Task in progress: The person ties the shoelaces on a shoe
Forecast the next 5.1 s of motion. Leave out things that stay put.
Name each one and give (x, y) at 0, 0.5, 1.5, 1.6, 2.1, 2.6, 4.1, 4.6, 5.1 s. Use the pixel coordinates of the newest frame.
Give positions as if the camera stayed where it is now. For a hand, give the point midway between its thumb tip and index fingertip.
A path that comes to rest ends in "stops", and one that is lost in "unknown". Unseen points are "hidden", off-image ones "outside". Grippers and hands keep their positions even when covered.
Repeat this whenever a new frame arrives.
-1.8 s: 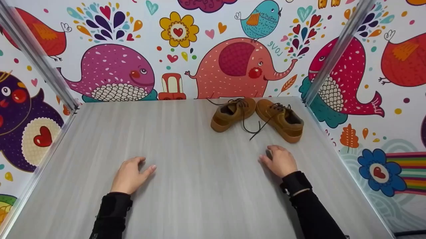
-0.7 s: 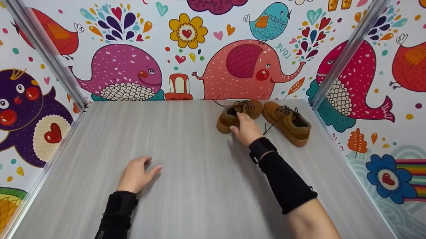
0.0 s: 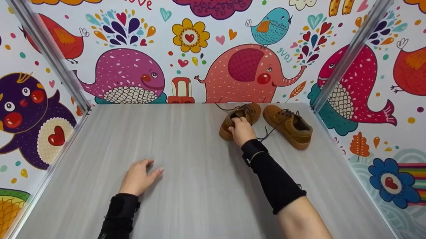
brown leather shoe: (240, 119) (233, 134) (221, 167) (221, 167) (220, 169) stops
dark shoelace: (244, 110) (237, 121) (222, 151) (222, 151) (221, 153) (221, 154) (222, 153) (223, 152) (230, 144)
left hand: (157, 169) (159, 170) (191, 175) (194, 173) (206, 162) (211, 160) (207, 143) (215, 142) (231, 148)
right hand: (230, 126) (232, 145) (227, 186) (227, 187) (226, 185) (235, 161) (240, 153) (240, 144) (232, 139)

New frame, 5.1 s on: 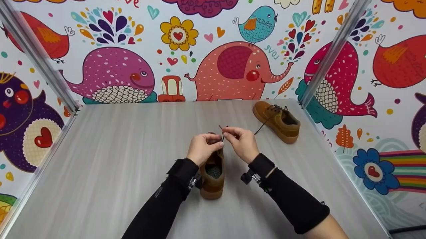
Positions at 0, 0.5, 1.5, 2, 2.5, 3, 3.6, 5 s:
right hand: (223, 134) (219, 133) (238, 145) (241, 149) (229, 158) (219, 160) (222, 150) (236, 146)

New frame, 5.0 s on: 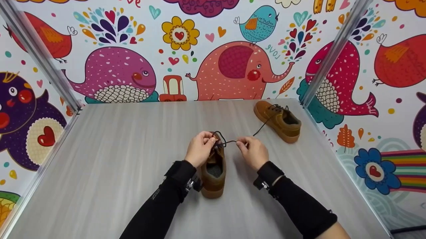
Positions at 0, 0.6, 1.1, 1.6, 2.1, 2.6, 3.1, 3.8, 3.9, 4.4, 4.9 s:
dark shoelace: (221, 141) (222, 142) (214, 146) (212, 151) stops
left hand: (215, 141) (214, 141) (189, 133) (173, 162) (171, 166) (203, 155) (205, 158) (195, 160) (193, 160) (188, 152) (203, 139)
right hand: (237, 146) (254, 146) (260, 148) (263, 152) (261, 160) (229, 150) (223, 155) (232, 157) (233, 156) (235, 153) (234, 151)

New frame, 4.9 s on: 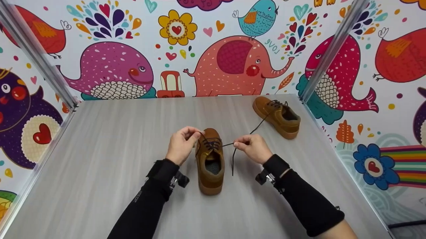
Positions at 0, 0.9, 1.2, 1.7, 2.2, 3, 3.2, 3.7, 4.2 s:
left hand: (201, 136) (213, 140) (213, 142) (211, 143) (205, 133) (208, 136) (199, 135) (166, 144) (221, 142)
right hand: (233, 147) (222, 133) (213, 138) (212, 139) (216, 144) (218, 144) (219, 144) (219, 143) (220, 140)

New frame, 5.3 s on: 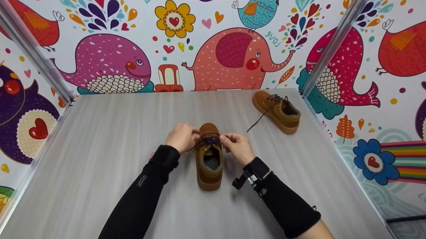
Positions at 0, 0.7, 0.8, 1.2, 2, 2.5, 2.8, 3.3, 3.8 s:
dark shoelace: (209, 141) (208, 139) (208, 139) (213, 141) stops
left hand: (200, 138) (189, 145) (188, 144) (211, 152) (214, 141) (221, 141) (220, 141) (213, 138) (211, 139)
right hand: (219, 141) (220, 142) (220, 142) (221, 141) (220, 140) (220, 139) (219, 139) (219, 153) (223, 152)

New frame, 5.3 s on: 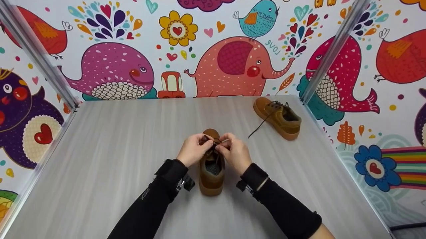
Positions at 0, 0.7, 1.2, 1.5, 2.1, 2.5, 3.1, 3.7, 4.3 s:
left hand: (213, 145) (212, 145) (212, 145) (211, 144) (212, 145) (212, 145) (206, 149) (203, 147) (200, 151)
right hand: (218, 147) (216, 145) (215, 146) (214, 149) (217, 145) (216, 138) (227, 142) (228, 144) (230, 151)

